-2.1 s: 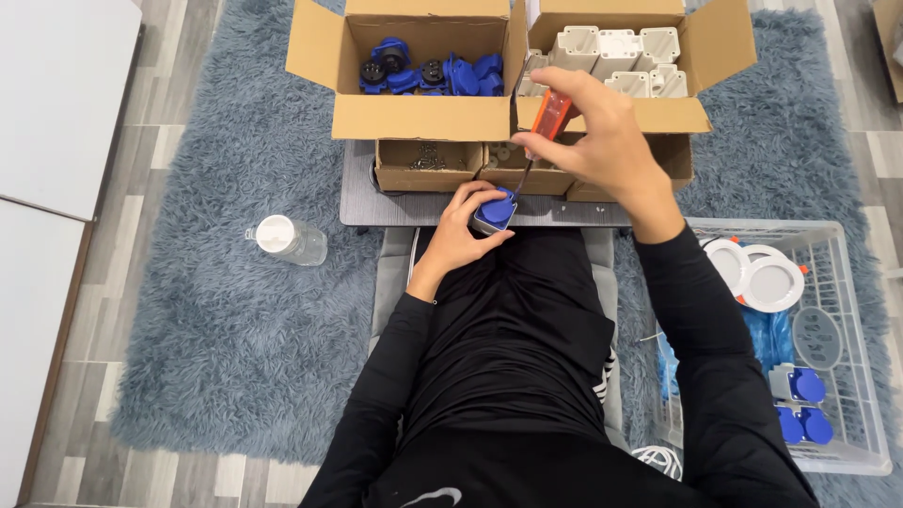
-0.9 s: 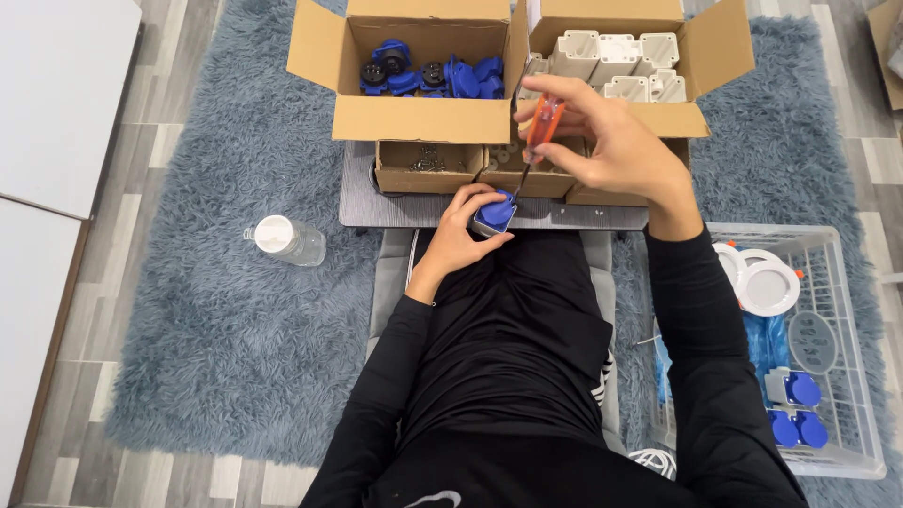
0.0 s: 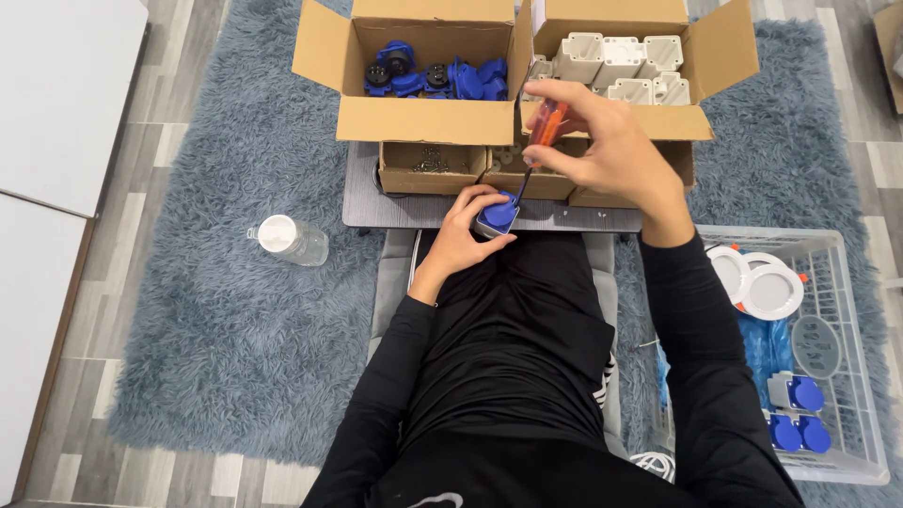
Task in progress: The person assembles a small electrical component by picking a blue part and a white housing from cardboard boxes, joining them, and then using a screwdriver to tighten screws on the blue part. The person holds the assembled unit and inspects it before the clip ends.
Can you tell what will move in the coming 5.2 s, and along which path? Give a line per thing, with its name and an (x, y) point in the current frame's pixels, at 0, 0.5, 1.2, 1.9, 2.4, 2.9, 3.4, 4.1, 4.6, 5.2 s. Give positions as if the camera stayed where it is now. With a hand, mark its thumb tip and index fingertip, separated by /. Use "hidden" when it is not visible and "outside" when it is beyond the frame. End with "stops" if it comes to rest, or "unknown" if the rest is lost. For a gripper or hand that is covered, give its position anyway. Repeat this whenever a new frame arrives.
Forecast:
orange-handled screwdriver: (539, 143) (539, 143) (539, 146) (540, 147) (541, 147) (543, 146) (508, 152) (537, 169) (559, 203) (569, 233)
small metal screw: hidden hidden hidden hidden hidden hidden hidden (447, 159) (457, 191) (463, 222)
left hand: (511, 241)/(506, 201) (511, 240)/(507, 201) (511, 240)/(507, 201) (512, 241)/(506, 201) (513, 241)/(505, 201) (517, 240)/(506, 201) (510, 239)/(502, 199) (479, 194)/(461, 176) (460, 195)/(463, 177) (457, 226)/(460, 217)
right hand: (531, 157)/(529, 87) (548, 157)/(525, 87) (523, 154)/(525, 86) (522, 156)/(531, 88) (540, 166)/(540, 99) (535, 149)/(560, 77) (513, 155)/(545, 126) (557, 172)/(593, 156) (604, 206)/(638, 197) (619, 236)/(655, 224)

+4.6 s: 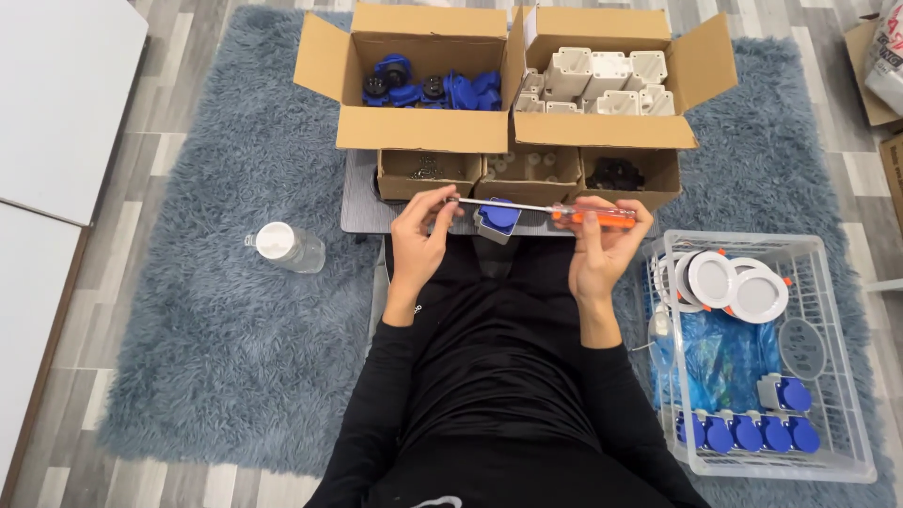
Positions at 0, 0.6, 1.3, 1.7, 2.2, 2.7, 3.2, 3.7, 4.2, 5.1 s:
orange-handled screwdriver: (550, 210) (561, 239) (587, 242) (606, 175) (578, 152) (552, 148) (546, 148) stops
small metal screw: (451, 199) (458, 229) (479, 250) (532, 209) (518, 208) hidden hidden hidden hidden hidden
left hand: (454, 203)/(457, 185) (452, 233)/(455, 224) (474, 252)/(479, 250) (504, 255)/(489, 209) (516, 240)/(496, 199) stops
right hand: (594, 212)/(626, 203) (609, 241)/(643, 229) (617, 243)/(672, 213) (619, 164)/(672, 113) (581, 149)/(609, 90) (543, 154)/(554, 87) (549, 157)/(537, 92) (526, 146)/(539, 85) (540, 163)/(533, 93) (531, 155)/(532, 89)

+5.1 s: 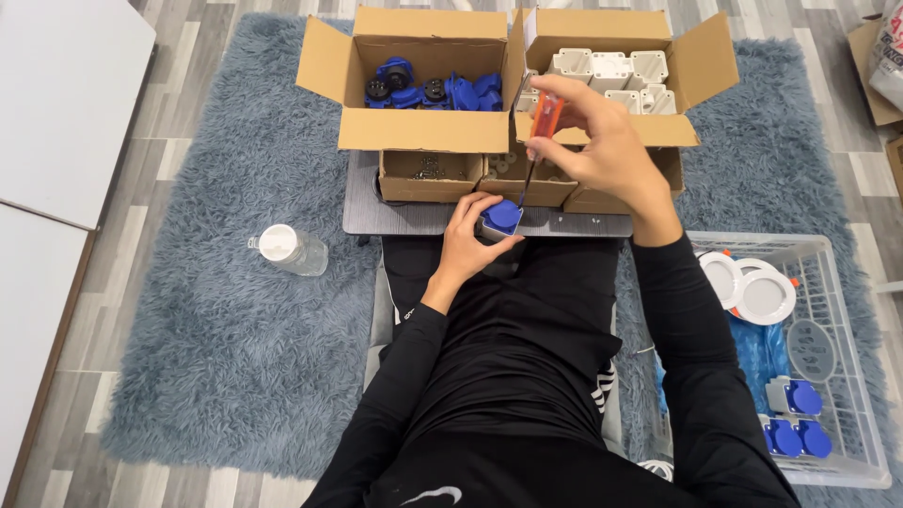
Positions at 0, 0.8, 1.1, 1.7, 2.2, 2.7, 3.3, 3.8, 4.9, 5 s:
right hand: (532, 147)/(533, 82) (529, 154)/(530, 87) (522, 143)/(528, 86) (517, 144)/(536, 86) (533, 157)/(532, 91) (542, 165)/(529, 97) (517, 144)/(532, 92) (532, 158)/(533, 92) (521, 139)/(532, 85) (523, 142)/(529, 86)

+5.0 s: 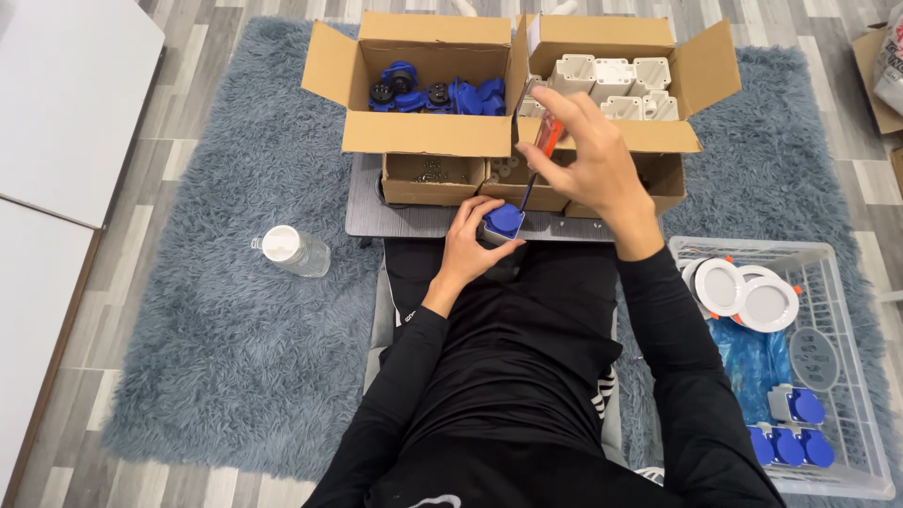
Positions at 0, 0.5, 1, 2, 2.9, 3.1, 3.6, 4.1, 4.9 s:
orange-handled screwdriver: (542, 154) (546, 153) (546, 161) (548, 153) (556, 152) (538, 138) (498, 167) (555, 163) (574, 182)
small metal screw: hidden hidden hidden hidden hidden hidden hidden (450, 165) (464, 183)
left hand: (520, 242)/(501, 204) (520, 243)/(501, 203) (518, 242)/(500, 203) (519, 242)/(501, 204) (518, 242)/(500, 204) (518, 240)/(500, 202) (521, 238)/(502, 200) (458, 183)/(447, 153) (461, 189)/(457, 182)
right hand: (527, 145)/(534, 90) (531, 150)/(541, 95) (552, 166)/(537, 105) (526, 145)/(544, 91) (552, 137)/(578, 88) (548, 135)/(585, 103) (503, 165)/(528, 147) (592, 158)/(623, 148) (627, 173)/(654, 165)

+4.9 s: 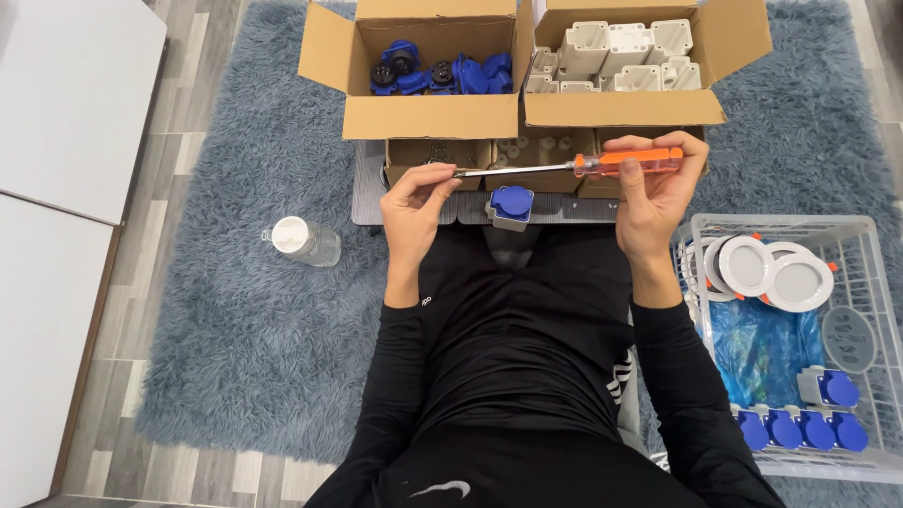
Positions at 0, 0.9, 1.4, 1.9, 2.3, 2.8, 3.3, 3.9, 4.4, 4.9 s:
orange-handled screwdriver: (577, 167) (576, 169) (573, 172) (600, 175) (615, 171) (586, 161) (561, 160) (562, 166) (566, 159) (558, 176)
small metal screw: (460, 174) (454, 176) (454, 179) (483, 205) (527, 222) (520, 211) (521, 214) hidden hidden hidden
left hand: (458, 180)/(454, 173) (451, 179)/(442, 177) (449, 177)/(439, 177) (470, 199)/(469, 187) (515, 233)/(514, 191) (520, 226)/(517, 198) (523, 229)/(512, 208) stops
right hand: (633, 155)/(664, 144) (635, 158)/(665, 147) (619, 170)/(662, 155) (643, 158)/(691, 131) (631, 154)/(680, 113) (591, 152)/(628, 105) (571, 168)/(575, 106) (551, 168)/(558, 109) (550, 164)/(567, 105) (575, 185)/(554, 125)

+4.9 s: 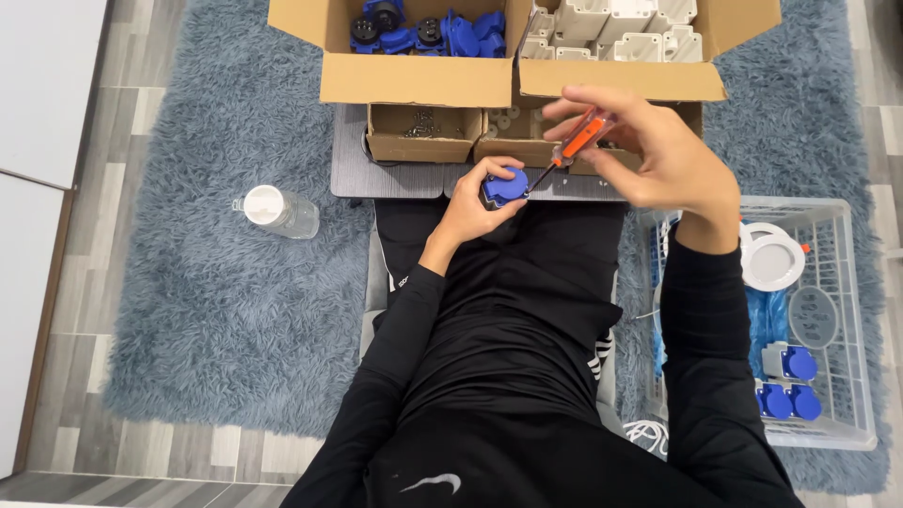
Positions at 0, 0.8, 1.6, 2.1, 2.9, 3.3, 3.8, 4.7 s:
right hand: (586, 160)/(571, 92) (586, 160)/(562, 84) (585, 167)/(558, 85) (551, 140)/(570, 81) (552, 133)/(567, 76) (586, 169)/(557, 86) (540, 126)/(558, 77) (551, 155)/(553, 90)

